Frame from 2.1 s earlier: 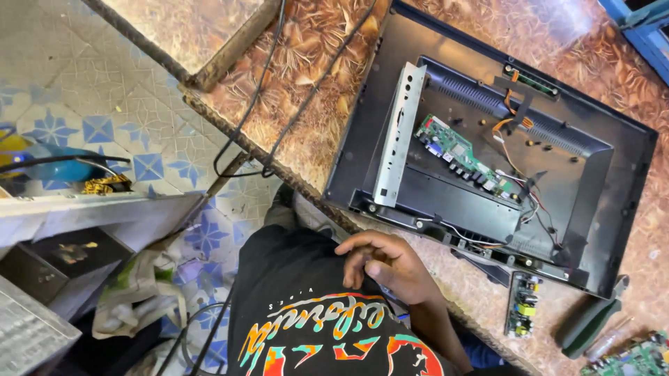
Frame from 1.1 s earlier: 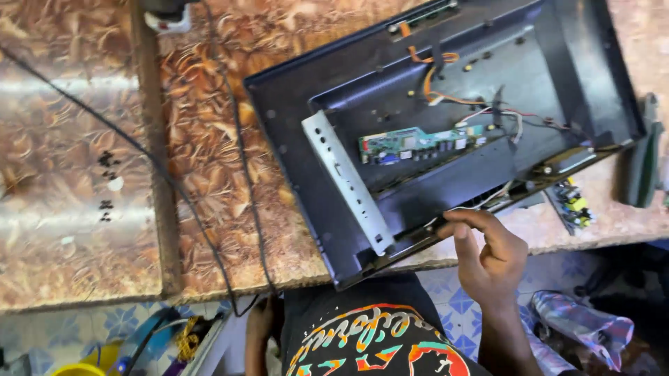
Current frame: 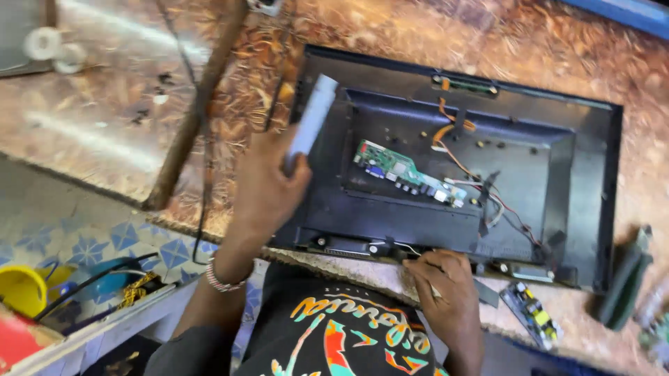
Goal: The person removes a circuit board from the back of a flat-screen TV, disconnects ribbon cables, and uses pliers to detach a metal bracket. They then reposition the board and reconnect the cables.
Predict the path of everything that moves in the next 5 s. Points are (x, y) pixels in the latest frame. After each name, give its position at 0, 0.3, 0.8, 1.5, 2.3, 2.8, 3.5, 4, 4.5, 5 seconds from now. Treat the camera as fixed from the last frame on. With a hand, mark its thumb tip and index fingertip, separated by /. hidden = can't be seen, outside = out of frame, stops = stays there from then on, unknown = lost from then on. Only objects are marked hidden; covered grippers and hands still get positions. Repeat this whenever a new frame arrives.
black plastic TV back cover: (452, 172) (452, 172) (418, 166) (411, 161) (397, 177) (403, 172) (412, 165) stops
silver metal port bracket: (307, 131) (280, 128) (236, 123) stops
long green circuit board with blue VGA port: (410, 175) (410, 175) (410, 175) (410, 175) (410, 175) (383, 181) (382, 186) (380, 192) stops
small power board with yellow transformer: (533, 315) (533, 315) (544, 319) (638, 286) (574, 197) (558, 208) stops
left hand: (300, 157)/(304, 121) (195, 131)/(187, 157) (284, 189)/(256, 150) (272, 177)/(270, 140) (262, 176)/(240, 154) unknown
right hand: (413, 274)/(408, 264) (537, 316)/(533, 308) (551, 340)/(567, 317) (645, 306)/(664, 290) (563, 208)/(590, 215) (430, 217)/(432, 202) (428, 214)/(428, 194) (436, 211)/(441, 194) (385, 193)/(375, 185) (359, 194)/(351, 188)

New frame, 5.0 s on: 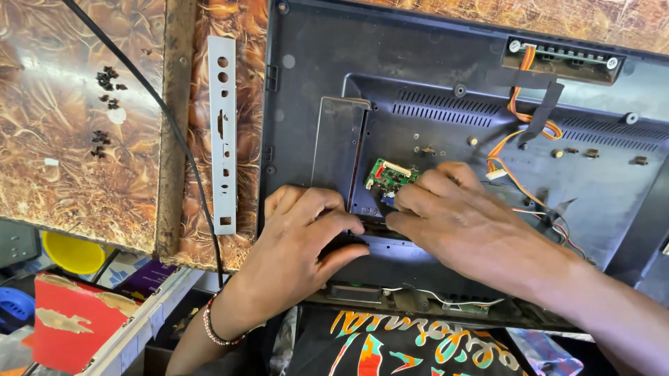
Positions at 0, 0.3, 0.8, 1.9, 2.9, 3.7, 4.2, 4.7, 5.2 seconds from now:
long green circuit board with blue VGA port: (402, 183) (402, 183) (402, 183) (440, 208) (439, 219) stops
plain dark grey cover strip: hidden hidden hidden hidden hidden (523, 336) (450, 283) (367, 191) (365, 172)
left hand: (368, 250)/(359, 229) (368, 249)/(359, 228) (366, 247)/(359, 231) (384, 179)/(372, 171) (219, 202)/(223, 181) (298, 305)/(290, 275) (425, 348)/(424, 308) (349, 233)/(351, 215) (370, 214)/(348, 215)
right hand: (410, 235)/(398, 225) (413, 231)/(396, 223) (454, 90)/(459, 81) (506, 251)/(509, 220) outside (555, 354)/(554, 349) (430, 311)/(442, 294) (456, 298)/(444, 281) (461, 292)/(446, 277)

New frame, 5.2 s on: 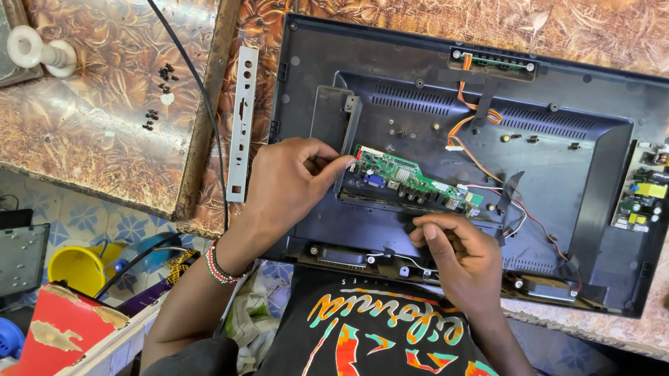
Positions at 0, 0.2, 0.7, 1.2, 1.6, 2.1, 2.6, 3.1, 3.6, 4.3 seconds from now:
silver metal port bracket: (243, 124) (243, 124) (243, 124) (243, 124) (243, 124) (240, 125) (228, 113) (229, 106) stops
plain dark grey cover strip: (349, 131) (347, 130) (344, 131) (340, 122) (229, 53) (238, 81) hidden hidden hidden hidden
left hand: (352, 161)/(335, 167) (351, 163)/(333, 166) (348, 164)/(330, 166) (339, 157)/(324, 157) (242, 89)/(225, 90) (247, 173)/(222, 135) (214, 162)/(203, 138) (222, 165)/(202, 142) (341, 191)/(336, 148) (371, 142)/(362, 139)
right hand: (429, 229)/(418, 223) (429, 227)/(418, 222) (425, 228)/(414, 222) (423, 228)/(414, 222) (421, 228)/(413, 222) (418, 228)/(410, 221) (418, 229)/(411, 223) (435, 231)/(428, 222) (489, 206)/(490, 184) (480, 191)/(476, 185)

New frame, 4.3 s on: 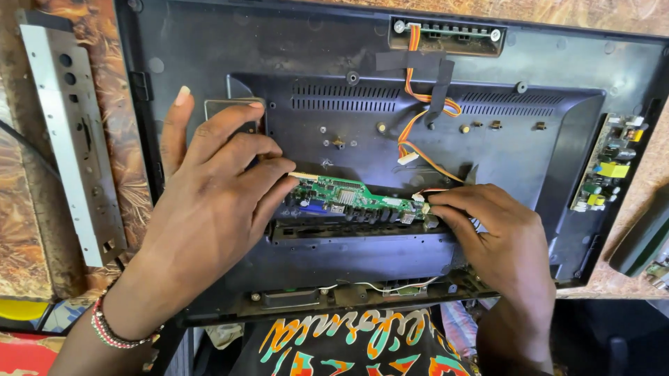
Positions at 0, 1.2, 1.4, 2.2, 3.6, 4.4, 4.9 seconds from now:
long green circuit board with blue VGA port: (358, 201) (359, 216) (358, 216) (358, 220) stops
black plastic strip with port holes: (355, 230) (355, 230) (355, 230) (355, 230) (355, 230) (355, 230) (369, 235)
left hand: (296, 177)/(283, 174) (281, 198)/(268, 200) (279, 199)/(267, 201) (294, 251)/(288, 199) (300, 247)/(306, 188) (302, 248)/(309, 192) (299, 250)/(310, 195)
right hand: (437, 212)/(433, 201) (437, 200)/(431, 197) (437, 199)/(427, 193) (431, 207)/(423, 197) (434, 252)/(434, 200) (439, 248)/(434, 200) (452, 246)/(451, 221)

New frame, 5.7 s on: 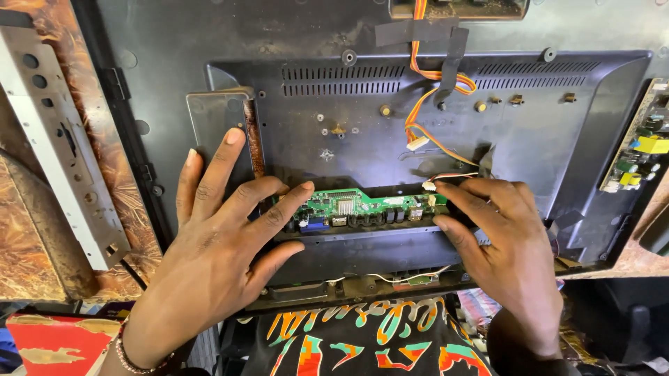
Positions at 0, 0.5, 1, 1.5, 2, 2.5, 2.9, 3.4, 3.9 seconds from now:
long green circuit board with blue VGA port: (364, 209) (362, 210) (367, 192) (368, 177) (374, 168) (363, 174) (364, 156) (375, 124) (346, 102)
cutting pliers with dark green handles: (656, 228) (656, 228) (656, 228) (656, 228) outside outside (513, 229) (507, 211) (490, 198)
black plastic strip with port holes: (368, 226) (369, 225) (374, 208) (380, 203) (407, 194) (407, 194) (405, 181) (412, 134) (392, 114)
left hand: (301, 247)/(307, 191) (302, 246)/(305, 187) (299, 230)/(303, 164) (295, 219)/(297, 151) (329, 204)/(363, 161) (315, 202)/(338, 167) (347, 181)/(349, 123) (331, 167)/(328, 112) (321, 139)/(310, 86)
right hand: (441, 222)/(444, 184) (434, 238)/(440, 187) (442, 213)/(451, 166) (598, 200)/(632, 171) outside outside (520, 264)/(549, 260) (537, 246)/(529, 223) (521, 245)/(506, 195)

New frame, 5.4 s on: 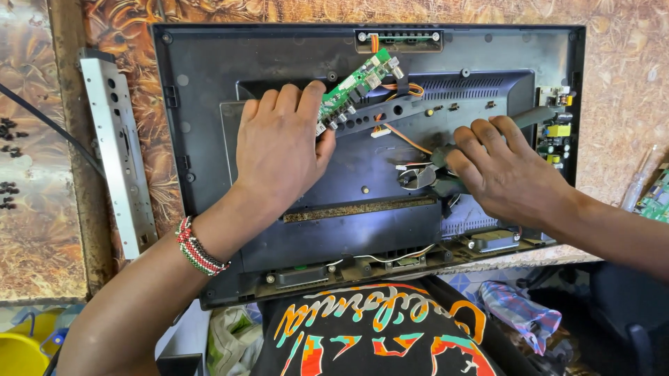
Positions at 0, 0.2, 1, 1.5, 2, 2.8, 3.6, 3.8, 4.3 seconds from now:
long green circuit board with blue VGA port: (343, 99) (342, 98) (345, 100) (347, 100) (347, 96) (331, 111) stops
cutting pliers with dark green handles: (455, 167) (451, 166) (455, 176) (462, 173) (463, 171) (458, 227) (371, 193) (338, 192) (325, 172)
left hand: (328, 129)/(316, 89) (329, 128)/(316, 88) (328, 127)/(320, 88) (332, 129)/(320, 86) (332, 129)/(321, 84) (412, 249)/(404, 217) (148, 187)/(96, 159) (235, 230)/(176, 180) (262, 236)/(202, 182)
right hand: (469, 162)/(454, 149) (464, 159)/(444, 135) (470, 179)/(453, 152) (486, 170)/(487, 138) (498, 161)/(496, 157) (485, 209)/(502, 201) (411, 194)/(409, 185) (370, 169)/(375, 164) (358, 169)/(362, 148)

